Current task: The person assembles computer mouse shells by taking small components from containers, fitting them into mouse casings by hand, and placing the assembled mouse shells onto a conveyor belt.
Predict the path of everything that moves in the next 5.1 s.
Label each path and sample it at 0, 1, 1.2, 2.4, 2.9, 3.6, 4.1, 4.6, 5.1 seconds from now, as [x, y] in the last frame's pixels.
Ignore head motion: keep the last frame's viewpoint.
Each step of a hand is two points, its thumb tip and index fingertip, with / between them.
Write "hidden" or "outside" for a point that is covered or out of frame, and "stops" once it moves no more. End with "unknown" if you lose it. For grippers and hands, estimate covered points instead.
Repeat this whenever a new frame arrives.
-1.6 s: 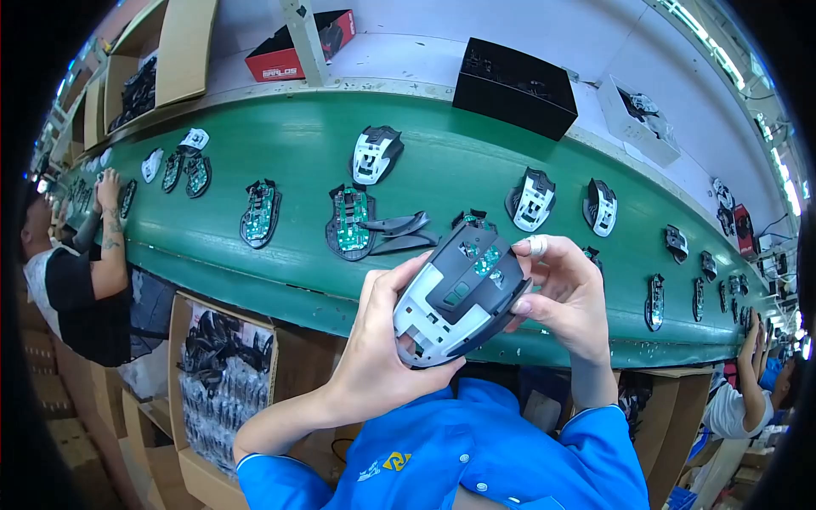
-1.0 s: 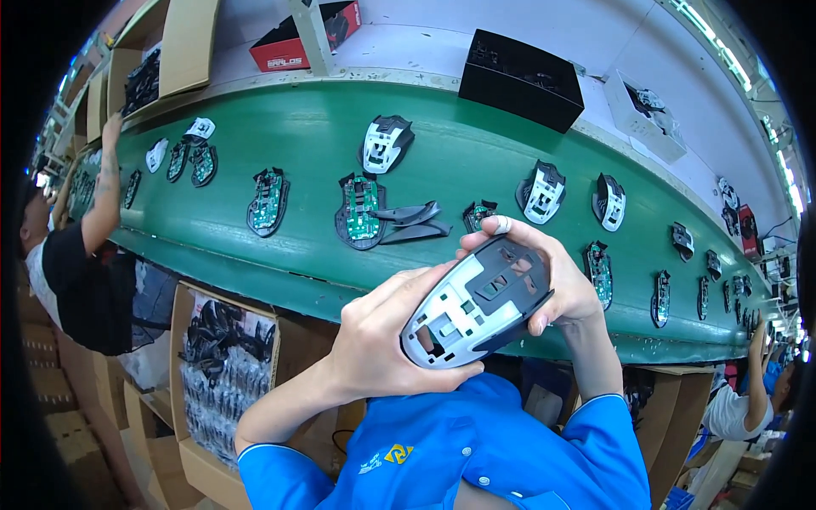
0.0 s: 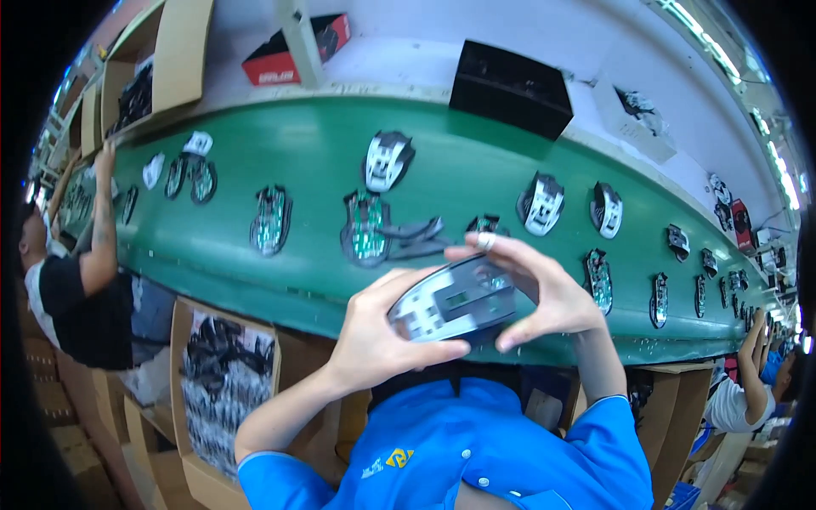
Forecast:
black and white mouse shell: [454, 303] [327, 230] [315, 240] [417, 308] [425, 326] [404, 284] [410, 279] [426, 270] [425, 273]
small black plastic insert: hidden hidden hidden [417, 317] [422, 317] [399, 279] [399, 275] [412, 267] [411, 274]
left hand: [457, 351]/[440, 270] [301, 242]/[330, 226] [276, 246]/[328, 245] [402, 294]/[435, 309] [427, 322]/[432, 289] [392, 276]/[393, 258] [388, 272]/[387, 250] [399, 299]/[386, 242] [390, 298]/[378, 248]
right hand: [498, 354]/[472, 234] [501, 93]/[516, 92] [522, 66]/[523, 73] [447, 325]/[440, 310] [459, 322]/[444, 309] [425, 309]/[413, 188] [412, 292]/[434, 200] [427, 288]/[449, 203] [411, 293]/[439, 232]

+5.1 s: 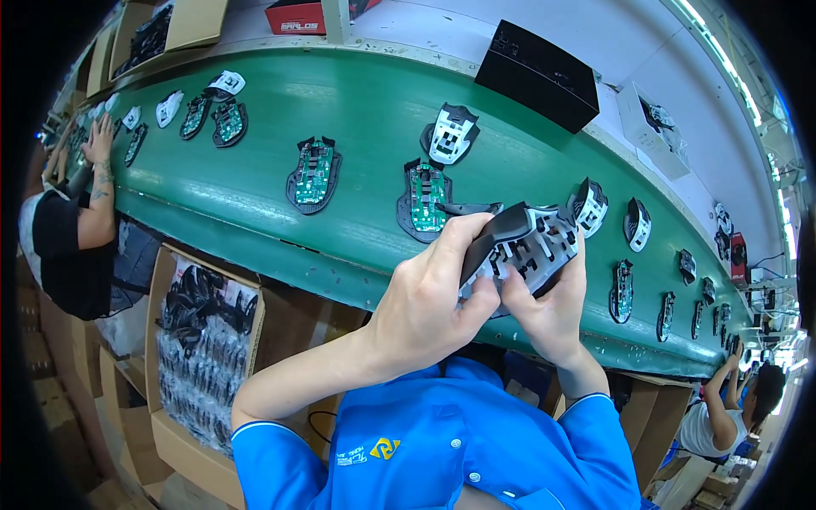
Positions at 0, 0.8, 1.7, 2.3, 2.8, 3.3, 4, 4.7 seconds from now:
black and white mouse shell: [519, 252] [502, 134] [349, 101] stops
black and white mouse shell: [226, 84] [226, 84] [226, 84] [250, 60] [326, 142] [414, 229] [404, 231] [404, 244]
curved black side panel: [469, 209] [469, 209] [469, 209] [466, 222] [482, 181] [436, 272] [415, 280] [408, 292]
left hand: [484, 274]/[485, 218] [237, 239]/[225, 192] [218, 90]/[183, 105] [253, 77]/[225, 71] [320, 180]/[311, 155] [408, 318]/[399, 181] [398, 311]/[381, 174] [387, 329]/[382, 187]
right hand: [499, 271]/[534, 214] [512, 141]/[514, 113] [399, 113]/[389, 82] [487, 247]/[480, 226] [508, 193]/[503, 176] [471, 275]/[465, 247] [439, 287]/[435, 251] [455, 295]/[424, 269]

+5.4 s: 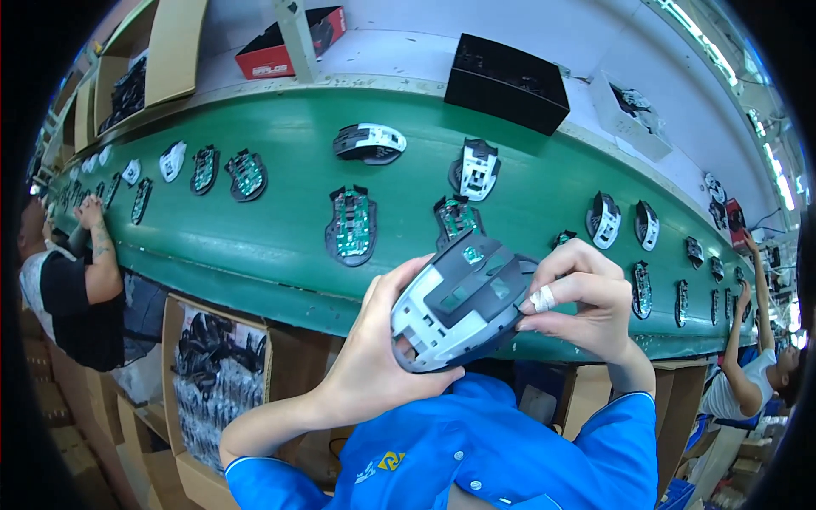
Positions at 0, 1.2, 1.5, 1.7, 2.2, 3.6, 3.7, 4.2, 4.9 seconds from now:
black and white mouse shell: [459, 301] [466, 302] [455, 297] [453, 290] [444, 296] [416, 267] [415, 269] [406, 269] [295, 244]
curved black side panel: [500, 334] [481, 339] [466, 333] [458, 323] hidden [396, 283] [397, 285] hidden hidden
left hand: [456, 375]/[425, 261] [457, 367]/[440, 257] [445, 363]/[424, 259] [443, 358]/[423, 252] [446, 350]/[429, 254] [408, 339]/[394, 242] [404, 338]/[396, 247] [403, 327]/[392, 247] [264, 245]/[317, 230]
right hand: [521, 327]/[523, 301] [512, 350]/[460, 218] [500, 342]/[456, 222] [493, 323]/[452, 214] [477, 357]/[451, 227] [454, 255]/[422, 200] [449, 263]/[420, 203] [409, 302]/[400, 214] [463, 70]/[467, 65]

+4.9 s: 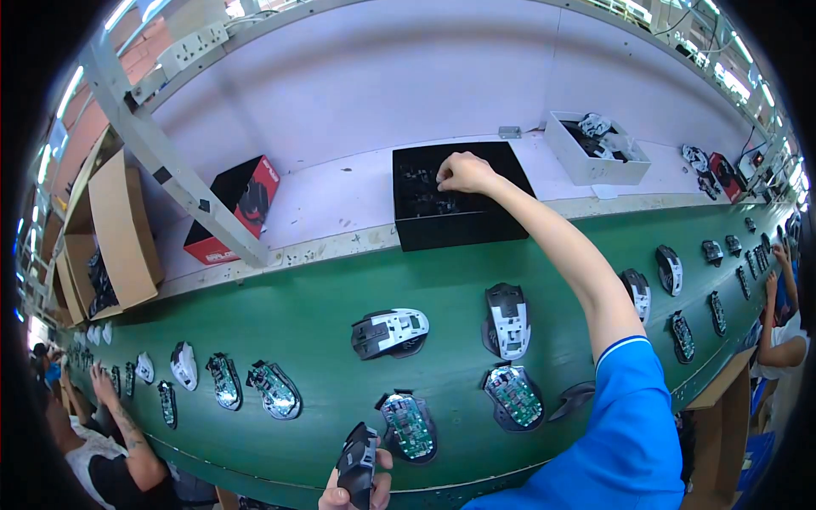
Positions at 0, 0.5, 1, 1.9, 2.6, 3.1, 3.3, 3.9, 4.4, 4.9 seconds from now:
black and white mouse shell: [358, 464] [353, 467] [430, 481] [456, 505] [455, 503] [432, 479] [433, 475] [447, 472] [439, 473] [440, 475]
small black plastic insert: hidden hidden [450, 504] outside outside [422, 488] [421, 484] [422, 488] [417, 488] [417, 491]
left hand: [340, 494]/[373, 443] [310, 462]/[355, 429] [393, 490]/[451, 463] outside/[460, 486] outside/[428, 492] [416, 491]/[398, 474] [411, 486]/[394, 473] outside/[388, 475] [408, 509]/[378, 476] outside/[380, 479]
right hand: [441, 191]/[442, 182] [469, 178]/[471, 173] [510, 486]/[488, 489] outside outside/[425, 488] [443, 509]/[439, 440] [436, 496]/[432, 435] [438, 499]/[436, 436] [426, 499]/[430, 445] [428, 499]/[428, 447]

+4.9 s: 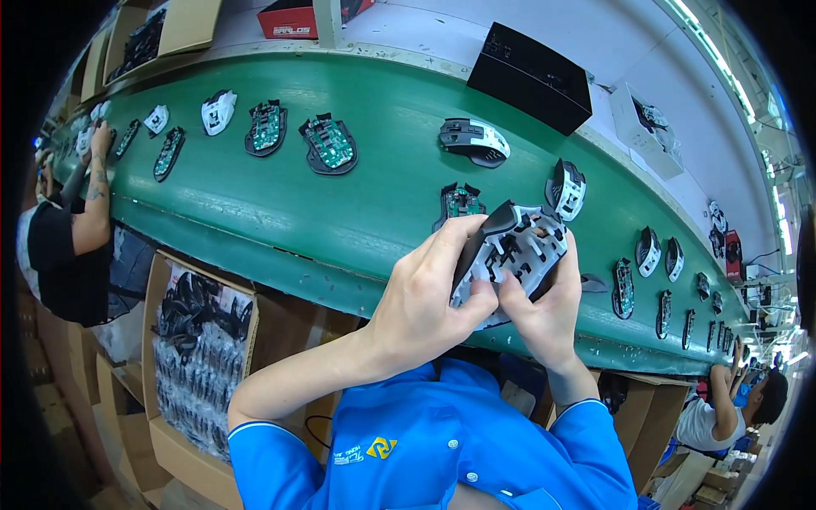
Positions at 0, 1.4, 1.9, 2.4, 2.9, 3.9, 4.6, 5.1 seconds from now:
black and white mouse shell: [509, 261] [363, 103] stops
black and white mouse shell: [218, 111] [215, 100] [235, 82] [445, 283] [451, 307] [443, 287] [463, 280] [440, 269]
curved black side panel: [593, 283] [593, 283] [592, 274] [550, 285] [476, 340] [489, 319] [474, 323] [449, 302]
left hand: [481, 279]/[482, 224] [226, 106]/[199, 111] [210, 86]/[260, 73] [448, 313]/[444, 283] [437, 373]/[458, 274] [428, 364]/[414, 228] [442, 356]/[432, 219] [418, 342]/[418, 227]
right hand: [498, 278]/[529, 215] [607, 266]/[607, 246] [599, 285]/[600, 270] [559, 340]/[508, 266] [466, 372]/[457, 285] [506, 322]/[531, 285] [525, 317]/[470, 180] [490, 297]/[451, 192]

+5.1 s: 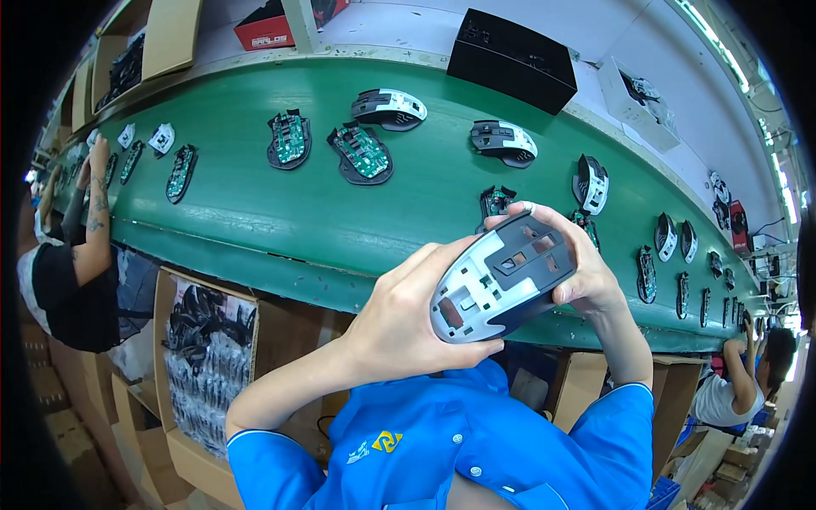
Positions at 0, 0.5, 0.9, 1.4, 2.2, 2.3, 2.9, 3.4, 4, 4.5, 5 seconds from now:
black and white mouse shell: [501, 278] [492, 277] [474, 247] [437, 215] [299, 184] [306, 177] [355, 195] [384, 250] [383, 250] [372, 268] [372, 252]
curved black side panel: [525, 312] [507, 288] [494, 270] [454, 237] [280, 194] [286, 187] hidden hidden hidden hidden hidden
small black plastic insert: hidden hidden hidden hidden hidden hidden [399, 154] [375, 261] [370, 255] [372, 256] [371, 238]
left hand: [489, 347]/[482, 242] [495, 341]/[481, 236] [459, 234]/[462, 223] [441, 275]/[419, 189] [280, 206]/[317, 188] [282, 202]/[321, 181] [320, 185]/[388, 196] [370, 272]/[400, 235] [367, 266]/[380, 225] [370, 263]/[388, 239] [357, 247]/[368, 229]
right hand: [557, 305]/[503, 203] [532, 329]/[498, 207] [521, 235]/[479, 191] [472, 204]/[449, 172] [506, 71]/[509, 63] [507, 67]/[510, 61] [422, 173]/[411, 138] [396, 262]/[411, 245] [408, 272]/[388, 252] [421, 276]/[395, 255] [383, 252]/[354, 163]

